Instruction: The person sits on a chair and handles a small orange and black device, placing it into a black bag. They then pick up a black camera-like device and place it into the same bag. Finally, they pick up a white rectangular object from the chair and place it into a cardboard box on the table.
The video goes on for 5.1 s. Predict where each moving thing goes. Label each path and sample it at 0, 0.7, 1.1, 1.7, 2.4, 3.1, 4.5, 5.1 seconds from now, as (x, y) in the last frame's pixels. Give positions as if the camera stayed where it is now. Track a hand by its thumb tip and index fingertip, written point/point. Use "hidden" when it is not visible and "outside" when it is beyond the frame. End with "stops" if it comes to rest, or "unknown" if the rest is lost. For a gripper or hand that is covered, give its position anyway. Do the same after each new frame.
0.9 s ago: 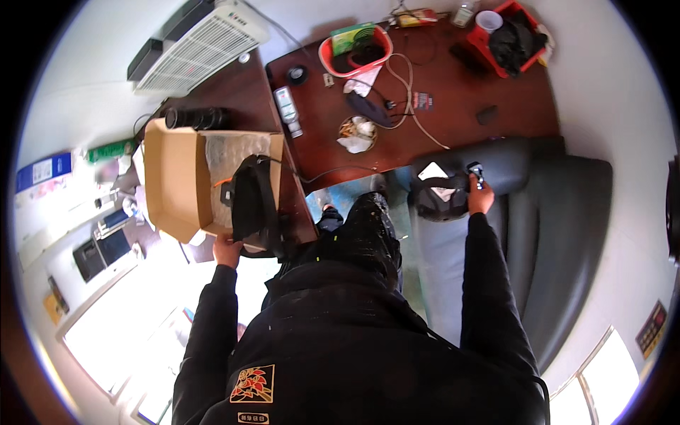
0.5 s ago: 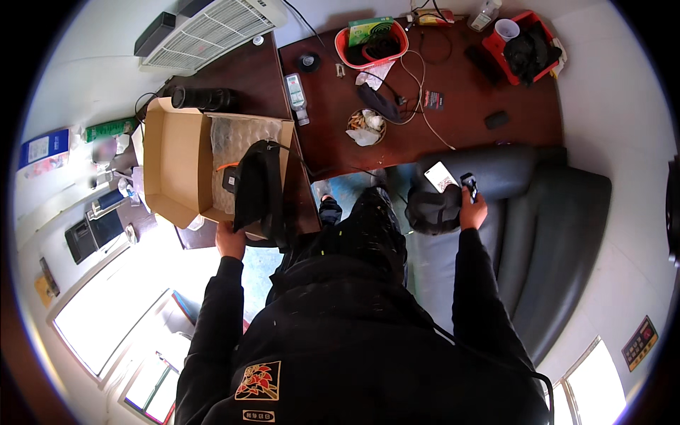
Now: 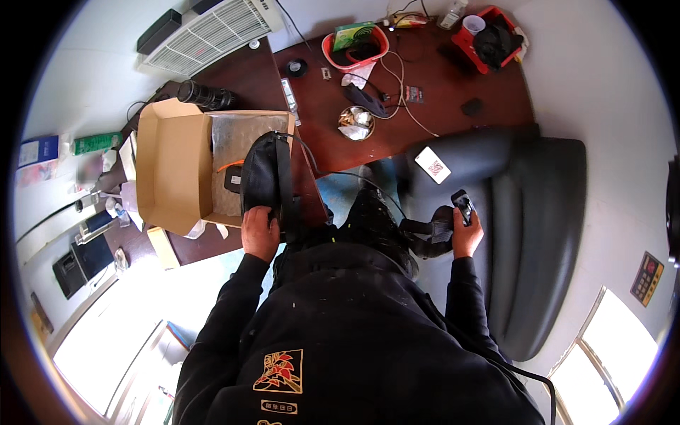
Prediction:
black head-strap camera rig: (439, 228) (447, 199) (444, 181) (438, 173) (436, 168) (436, 168) (437, 167) (445, 166)
left hand: (272, 221)/(268, 210) (261, 238)/(256, 228) (279, 245)/(273, 235) (284, 251)/(278, 242) (280, 256)/(275, 248) (280, 256)/(274, 249) (279, 208)/(273, 202) (290, 239)/(279, 235)
right hand: (457, 208)/(468, 210) (467, 179)/(474, 186) (465, 161)/(470, 168) (458, 158)/(464, 164) (455, 159)/(462, 168) (456, 158)/(462, 168) (459, 157)/(461, 160) (472, 158)/(473, 158)

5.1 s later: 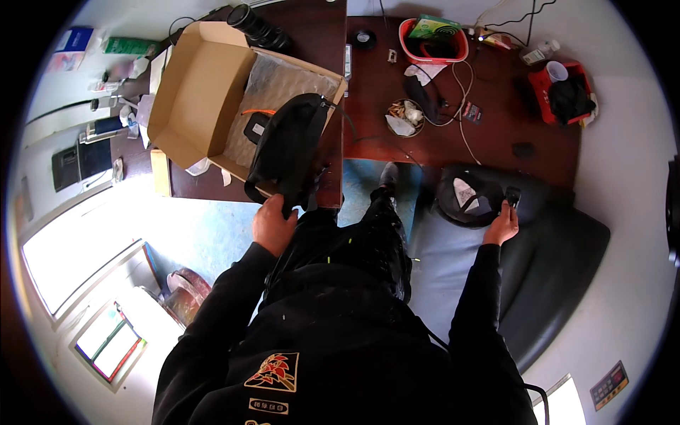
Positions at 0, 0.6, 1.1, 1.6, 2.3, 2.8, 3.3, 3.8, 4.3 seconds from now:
black head-strap camera rig: (477, 198) (451, 262) (353, 238) (297, 191) (151, 163) (92, 301) (143, 333) (156, 326) (137, 323)
black waist bag: (288, 147) (297, 141) (274, 157) (260, 162) (252, 149) (179, 254) (175, 287) (162, 335) (134, 321)
smartphone with white screen: (465, 194) (465, 194) (465, 194) (465, 194) (465, 194) (459, 185) (393, 240) (207, 308) (126, 267)
left hand: (294, 212)/(284, 203) (334, 183)/(325, 174) (296, 176)/(311, 167) (269, 198)/(285, 177) (106, 200)/(118, 168) unknown
right hand: (507, 202)/(507, 201) (479, 266)/(481, 271) (367, 240)/(379, 251) (291, 218)/(306, 209) (434, 213)/(450, 206) (446, 196)/(469, 178) (394, 256)/(386, 212) (209, 297)/(215, 294) (121, 248)/(130, 258)

